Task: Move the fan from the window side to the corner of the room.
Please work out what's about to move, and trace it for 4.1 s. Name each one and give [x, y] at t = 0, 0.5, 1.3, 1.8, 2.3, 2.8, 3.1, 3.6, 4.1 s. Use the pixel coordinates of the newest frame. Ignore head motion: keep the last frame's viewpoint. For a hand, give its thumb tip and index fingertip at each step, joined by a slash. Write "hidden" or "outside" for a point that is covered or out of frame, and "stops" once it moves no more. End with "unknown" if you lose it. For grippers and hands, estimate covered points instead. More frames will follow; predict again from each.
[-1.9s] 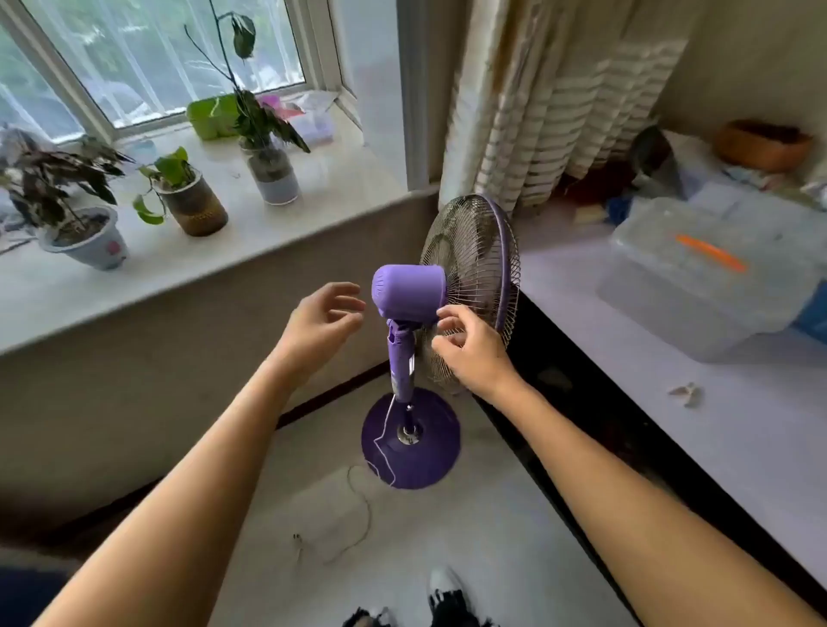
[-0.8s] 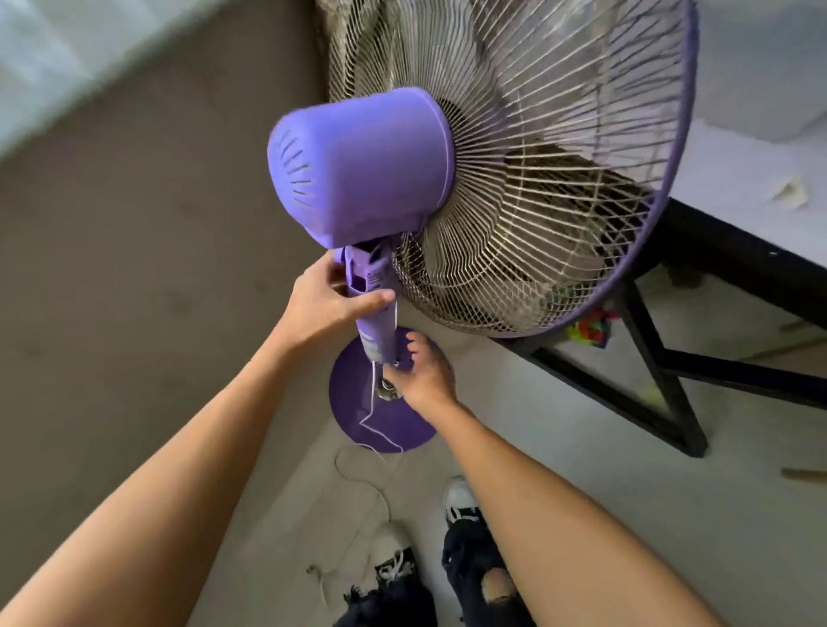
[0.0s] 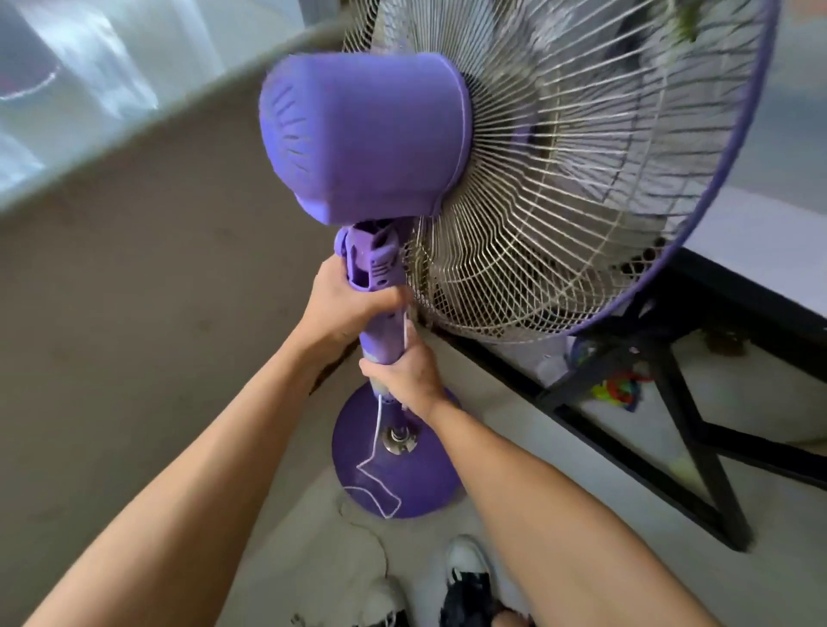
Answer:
purple pedestal fan: [388, 222] [151, 27] hidden hidden hidden hidden hidden hidden hidden
white power cord: [368, 498] [379, 534] outside outside outside outside hidden hidden hidden
left hand: [402, 300]/[383, 293] [240, 112]/[193, 106] unknown
right hand: [362, 366]/[385, 328] [275, 375]/[296, 305] unknown

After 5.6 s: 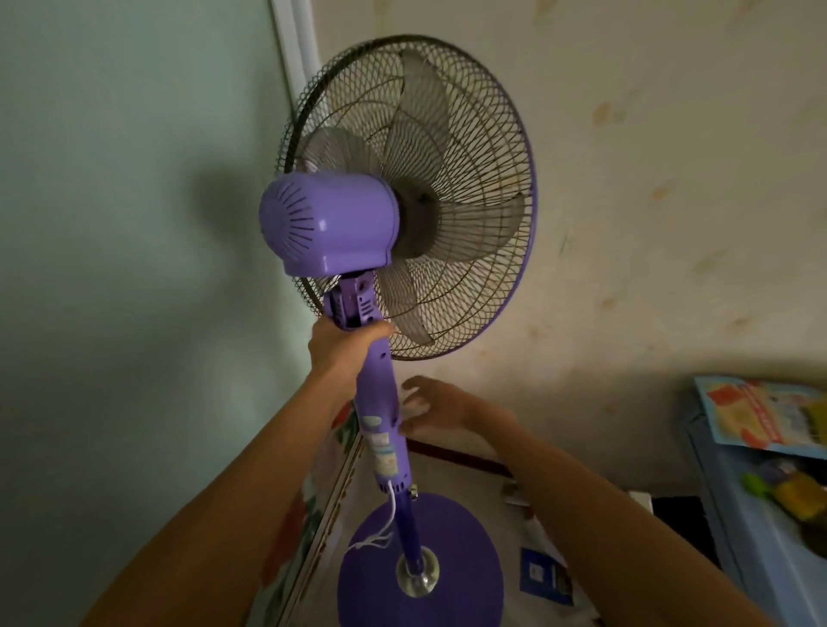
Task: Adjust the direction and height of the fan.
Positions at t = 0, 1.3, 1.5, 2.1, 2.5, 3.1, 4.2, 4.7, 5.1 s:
purple pedestal fan: [364, 278] [466, 337] [479, 347] [516, 399] [519, 411] [517, 404] [534, 414] [528, 417] [518, 411]
white power cord: [375, 537] [421, 462] [438, 461] [459, 480] [453, 484] [424, 468] stops
left hand: [390, 324]/[367, 315] [467, 382]/[458, 365] [481, 392]/[468, 372] [503, 444]/[502, 418] [504, 452]/[505, 425] [502, 403]/[485, 358] [509, 415]/[520, 364] [507, 415]/[523, 365] [496, 398]/[514, 358]
right hand: [399, 428]/[403, 391] [542, 315]/[570, 304] [552, 330]/[583, 319] [581, 418]/[631, 409] [577, 439]/[626, 435] [563, 438]/[622, 441] [549, 457]/[619, 482] [550, 460]/[621, 489] [558, 457]/[627, 483]

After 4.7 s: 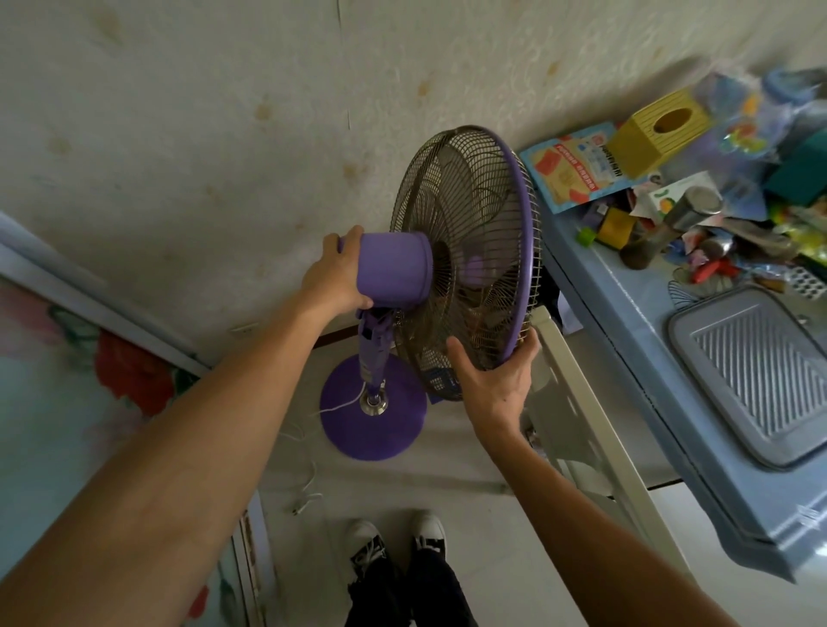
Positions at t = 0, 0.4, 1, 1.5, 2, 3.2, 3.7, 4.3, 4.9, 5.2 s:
purple pedestal fan: [401, 297] [389, 296] [396, 294] [395, 294] [387, 298] [394, 292] [401, 278] [402, 269] stops
left hand: [373, 305]/[361, 232] [351, 294]/[347, 228] [337, 268]/[334, 253] [342, 227]/[343, 239] [370, 227]/[371, 252] [396, 231]/[389, 259] [400, 210]/[392, 235] [409, 196]/[398, 228] [412, 181]/[397, 212] [416, 181]/[396, 219]
right hand: [451, 339]/[524, 324] [458, 330]/[528, 314] [399, 328]/[399, 354] [406, 261]/[408, 291] [406, 236]/[380, 270] [414, 225]/[402, 270] [423, 205]/[407, 251] [430, 190]/[413, 248] [430, 177]/[416, 234] [432, 174]/[414, 227]

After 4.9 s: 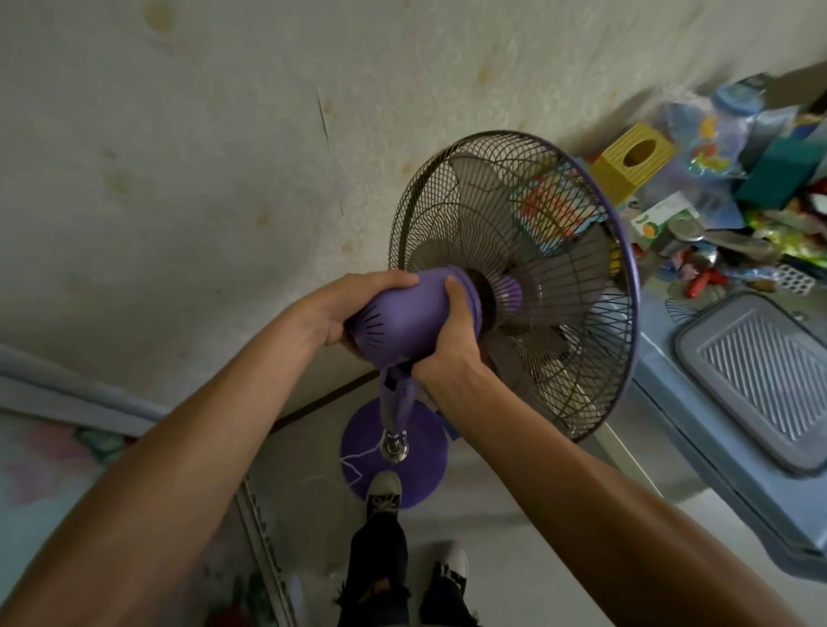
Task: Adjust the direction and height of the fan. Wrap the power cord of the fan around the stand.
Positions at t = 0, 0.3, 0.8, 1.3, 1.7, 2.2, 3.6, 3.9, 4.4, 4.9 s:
purple pedestal fan: [416, 344] [413, 345] [410, 342] [408, 337] [406, 324] [407, 309] [398, 305] [411, 297] stops
left hand: [421, 283]/[408, 305] [427, 288]/[408, 312] [432, 277]/[415, 296] [417, 268]/[410, 292] [401, 285]/[393, 273] [395, 322]/[377, 278] [398, 326]/[385, 275] [382, 340]/[353, 285] [267, 489]/[246, 441] [297, 519]/[285, 500]
right hand: [436, 274]/[427, 316] [438, 272]/[424, 312] [449, 264]/[440, 324] [445, 284]/[443, 328] [443, 298]/[442, 332] [477, 357]/[464, 348] [593, 386]/[651, 315] [615, 410]/[654, 343] [405, 481]/[400, 438] [377, 498]/[371, 490]

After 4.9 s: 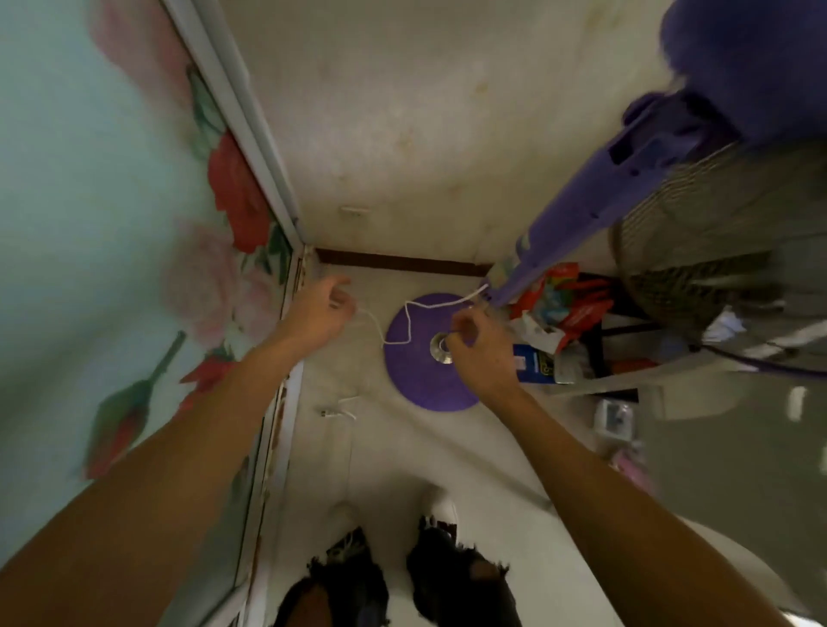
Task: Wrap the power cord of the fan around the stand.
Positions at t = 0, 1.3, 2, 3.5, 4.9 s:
white power cord: [385, 339] [366, 256] [375, 254] [420, 246] [391, 225]
left hand: [353, 303]/[350, 279] [360, 293]/[367, 299] [364, 286]/[379, 286] [399, 309]/[401, 324] [395, 303]/[392, 317]
right hand: [453, 337]/[451, 323] [382, 308]/[383, 281] [392, 310]/[386, 297] [437, 324]/[430, 323] [424, 347]/[424, 354]

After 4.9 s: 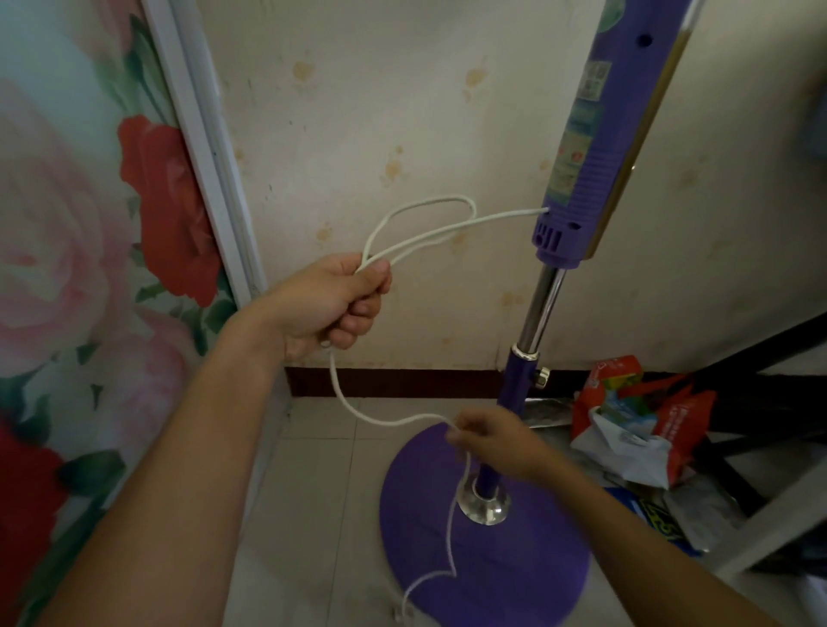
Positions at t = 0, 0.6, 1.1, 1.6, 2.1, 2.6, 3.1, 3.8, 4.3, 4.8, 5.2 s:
white power cord: [381, 265] [429, 310] [429, 310] [424, 307] [396, 290] [393, 287] [383, 281] [377, 301] [382, 312] [419, 336] [506, 370]
left hand: [388, 262]/[382, 287] [431, 359]/[433, 353] [436, 377]/[448, 359] [437, 329]/[409, 362] [414, 294]/[406, 328] [411, 320]/[407, 310] [406, 273]/[414, 274] [375, 268]/[391, 305] [396, 309]/[389, 308] [372, 283]/[305, 171] [451, 326]/[503, 326]
right hand: [449, 431]/[451, 440] [494, 271]/[488, 274] [486, 262]/[503, 282] [478, 293]/[478, 267] [460, 394]/[451, 406] [424, 384]/[415, 405] [424, 419]/[418, 431] [401, 362]/[404, 365] [394, 364]/[416, 355] [453, 370]/[458, 370] [537, 389]/[528, 383]

